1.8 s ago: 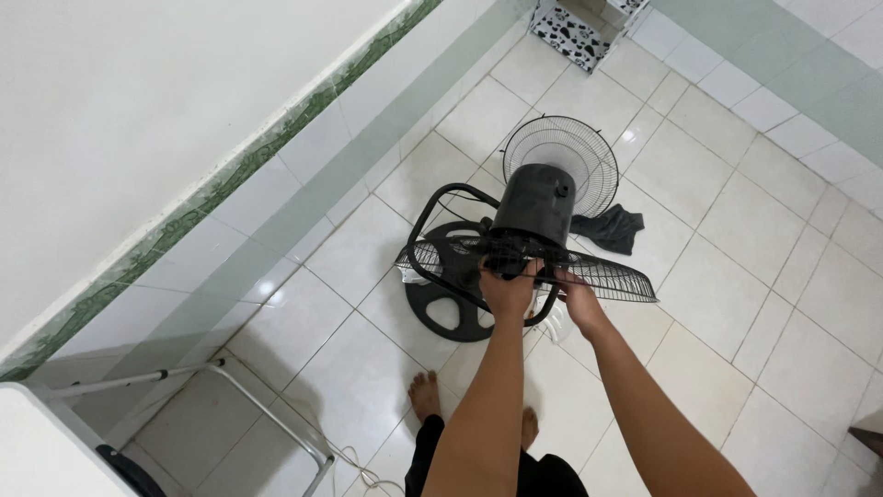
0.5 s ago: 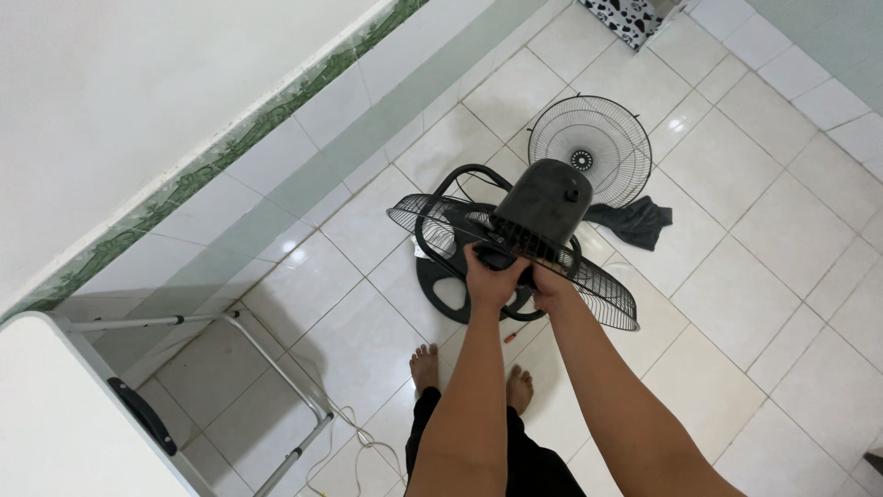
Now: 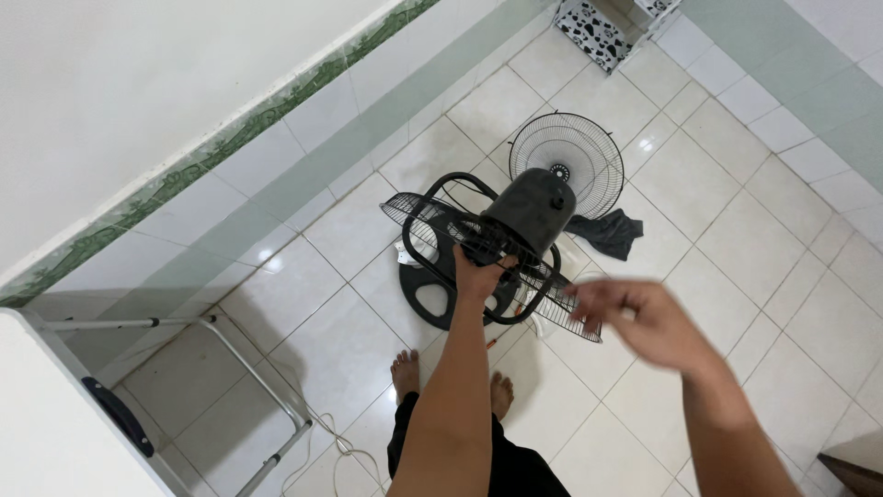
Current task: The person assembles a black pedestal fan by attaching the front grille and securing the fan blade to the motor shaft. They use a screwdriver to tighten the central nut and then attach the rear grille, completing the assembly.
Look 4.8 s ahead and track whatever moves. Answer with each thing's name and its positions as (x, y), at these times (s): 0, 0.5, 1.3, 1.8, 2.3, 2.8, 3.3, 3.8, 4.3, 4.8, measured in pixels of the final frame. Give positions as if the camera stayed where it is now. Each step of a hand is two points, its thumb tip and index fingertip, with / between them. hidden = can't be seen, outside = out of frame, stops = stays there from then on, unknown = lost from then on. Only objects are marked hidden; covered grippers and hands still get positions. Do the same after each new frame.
black pedestal fan: (508, 243) (510, 248) (509, 252) (506, 251) (510, 249) (510, 249) (507, 247) (504, 259) (498, 266) (506, 260)
black fan blade hub: (483, 251) (490, 254) (495, 274) (487, 268) (496, 273) (494, 265) (493, 268) (484, 280) stops
left hand: (517, 259)/(484, 243) (519, 259)/(486, 243) (475, 246)/(499, 272) (513, 276)/(480, 248) (469, 258)/(519, 286) (518, 260)/(477, 245) (493, 255)/(482, 250) (474, 258)/(477, 259) (471, 262)/(470, 253) (489, 265)/(474, 245)
right hand: (584, 300)/(569, 295) (553, 275)/(488, 217) (556, 274)/(491, 216) (551, 273)/(489, 219) (560, 277)/(490, 220) (560, 273)/(490, 218) (546, 266)/(540, 194) (527, 341)/(528, 326) (502, 310)/(499, 299) (502, 274)/(495, 271)

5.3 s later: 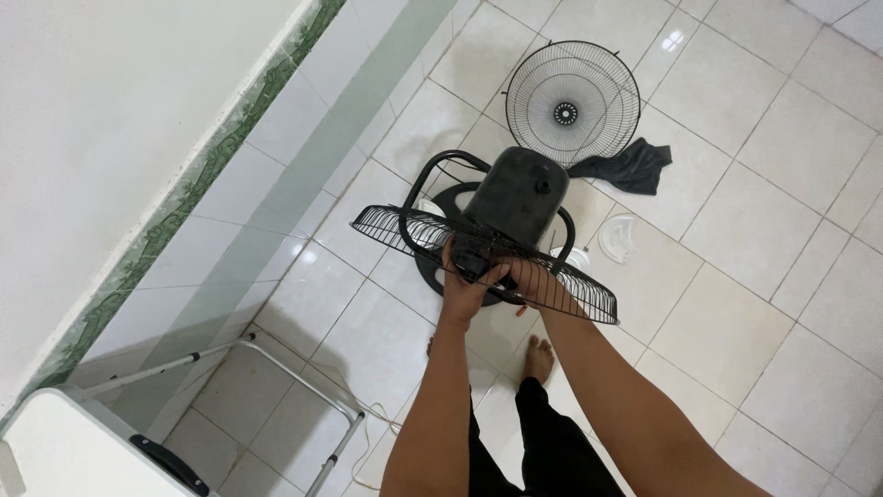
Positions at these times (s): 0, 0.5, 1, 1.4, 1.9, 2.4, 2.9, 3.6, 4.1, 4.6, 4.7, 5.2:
black pedestal fan: (497, 237) (496, 237) (500, 239) (498, 235) (507, 223) (502, 224) (498, 219) (506, 228) (514, 221) (524, 226) (516, 228) (512, 222)
black fan blade hub: (473, 260) (472, 259) (478, 265) (470, 254) (491, 250) (483, 251) (486, 245) (497, 239) (510, 228) (520, 225) stops
left hand: (506, 271)/(460, 235) (493, 257)/(472, 244) (477, 247)/(473, 248) (477, 250)/(459, 245) (481, 251)/(464, 239) (493, 258)/(461, 237) (498, 253)/(470, 253) (511, 265)/(477, 248) (519, 259)/(481, 228) (516, 257)/(490, 220) stops
right hand: (494, 255)/(481, 257) (487, 248)/(475, 248) (491, 256)/(485, 247) (515, 271)/(499, 242) (524, 237)/(517, 237) (504, 237)/(502, 244) (512, 228)/(501, 233) (512, 235)/(530, 241) (537, 215)/(556, 232) (554, 220)/(555, 214) (546, 221)/(553, 217) (543, 223)/(545, 199)

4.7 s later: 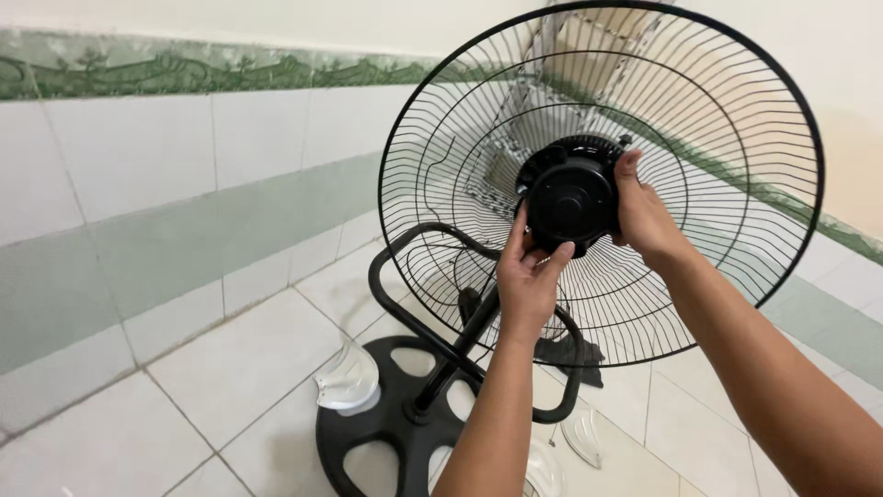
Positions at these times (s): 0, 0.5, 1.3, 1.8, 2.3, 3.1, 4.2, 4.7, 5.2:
black pedestal fan: (577, 204) (567, 200) (561, 201) (553, 219) (555, 215) (566, 216) (552, 225) (564, 199) (570, 205)
black fan blade hub: (570, 204) (572, 198) (562, 203) (550, 212) (554, 207) (555, 197) (541, 202) (537, 206) (542, 221)
left hand: (575, 243)/(530, 198) (575, 255)/(525, 205) (573, 218)/(532, 186) (550, 231)/(537, 197) (559, 223)/(531, 186) (560, 233)/(528, 217) (538, 242)/(518, 212) (542, 215)/(528, 243) (576, 260)/(532, 238)
right hand: (640, 151)/(611, 219) (639, 146)/(597, 198) (628, 166)/(581, 219) (560, 237)/(578, 204) (562, 244)/(587, 185) (594, 173)/(589, 200) (575, 175)/(569, 205) (578, 166)/(570, 196) (574, 182)/(579, 211)

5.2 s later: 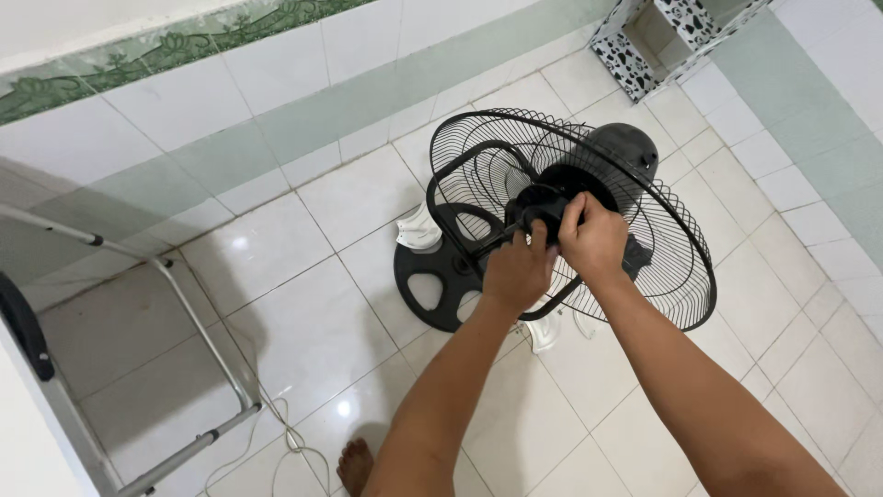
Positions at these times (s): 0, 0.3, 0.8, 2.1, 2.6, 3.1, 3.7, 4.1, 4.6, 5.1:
black pedestal fan: (568, 210) (573, 209) (575, 211) (602, 203) (557, 236) (551, 228) (535, 244) (541, 236) (553, 224) (546, 221)
black fan blade hub: (542, 217) (549, 207) (550, 215) (587, 223) (545, 255) (546, 260) (535, 280) (545, 266) (557, 257) (540, 257)
left hand: (555, 252)/(534, 224) (556, 243)/(536, 218) (544, 224)/(547, 239) (593, 181)/(594, 126) (543, 253)/(539, 221) (551, 240)/(534, 237) (553, 240)/(528, 236) (568, 231)/(539, 230) (562, 231)/(531, 234) (561, 227)/(530, 228)
right hand: (575, 197)/(574, 217) (583, 196)/(576, 218) (582, 200)/(578, 227) (588, 250)/(603, 245) (520, 267)/(509, 269) (539, 270)/(524, 268) (530, 293)/(500, 277) (528, 291)/(500, 282) (558, 273)/(522, 274) (531, 263)/(515, 264)

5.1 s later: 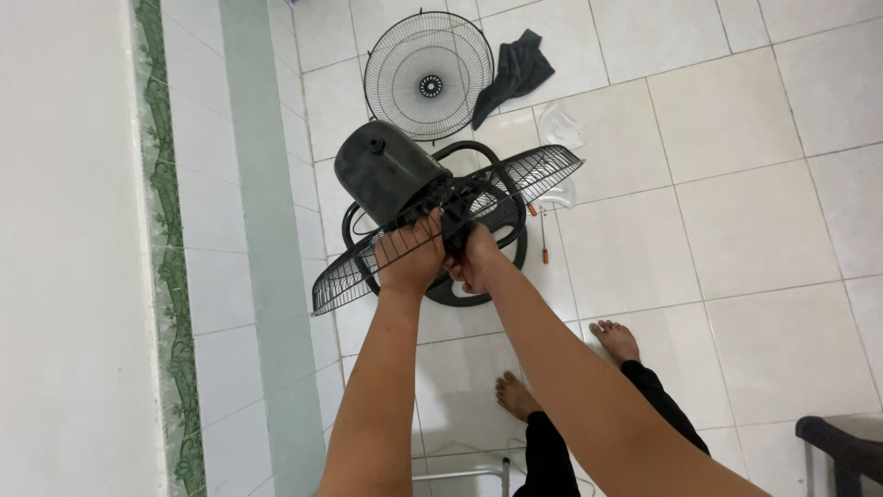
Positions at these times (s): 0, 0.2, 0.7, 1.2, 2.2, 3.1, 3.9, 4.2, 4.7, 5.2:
black pedestal fan: (425, 204) (437, 200) (440, 201) (421, 208) (419, 195) (416, 190) (409, 204) (414, 202) (408, 186) (411, 191)
black fan blade hub: (457, 226) (468, 216) (472, 217) (438, 234) (428, 227) (430, 224) (425, 232) (431, 230) (419, 216) (418, 222)
left hand: (436, 207)/(424, 235) (447, 203)/(431, 225) (442, 206)/(430, 232) (415, 257)/(395, 262) (430, 238)/(445, 230) (432, 234)/(458, 214) (425, 241)/(435, 243) (419, 249)/(436, 241) (419, 231)/(445, 212) (417, 240)/(441, 218)
right hand: (461, 223)/(454, 247) (471, 214)/(461, 237) (478, 224)/(467, 253) (465, 233)/(461, 189) (427, 206)/(447, 212) (418, 203)/(424, 202) (426, 202)/(449, 213) (437, 202)/(450, 214) (410, 210)/(439, 217) (408, 219)/(430, 221)

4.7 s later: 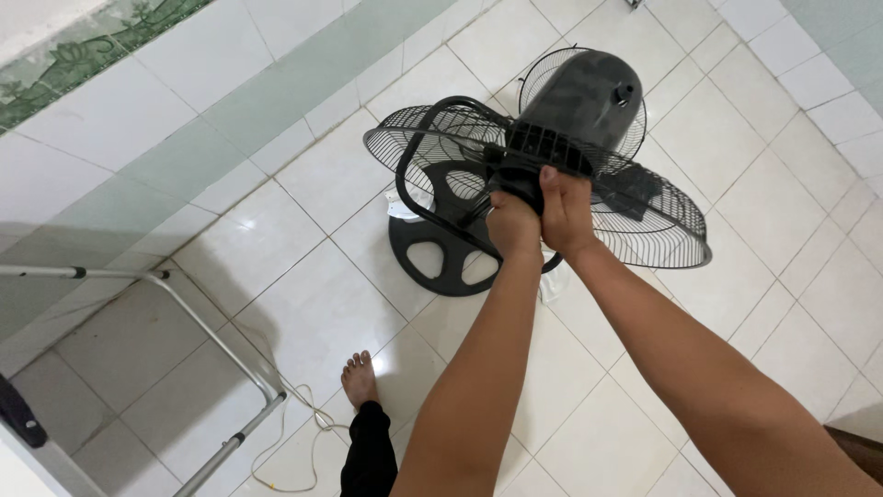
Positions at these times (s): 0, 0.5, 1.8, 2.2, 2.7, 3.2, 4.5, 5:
black pedestal fan: (545, 157) (548, 162) (550, 173) (551, 170) (555, 183) (522, 200) stops
black fan blade hub: (520, 185) (520, 186) (537, 207) (536, 202) (545, 199) (524, 203) (531, 206) (536, 207)
left hand: (493, 195)/(521, 209) (493, 197)/(520, 207) (504, 210)/(508, 215) (513, 218)/(495, 212) (535, 199)/(527, 174) (507, 191)/(510, 187) (520, 195)/(512, 190) (528, 204)/(514, 183)
right hand: (548, 168)/(543, 201) (541, 170)/(536, 194) (603, 210)/(602, 200) (565, 234)/(571, 234) (572, 219)/(578, 199) (545, 209)/(554, 199) (548, 212)/(562, 201) (558, 213)/(568, 202)

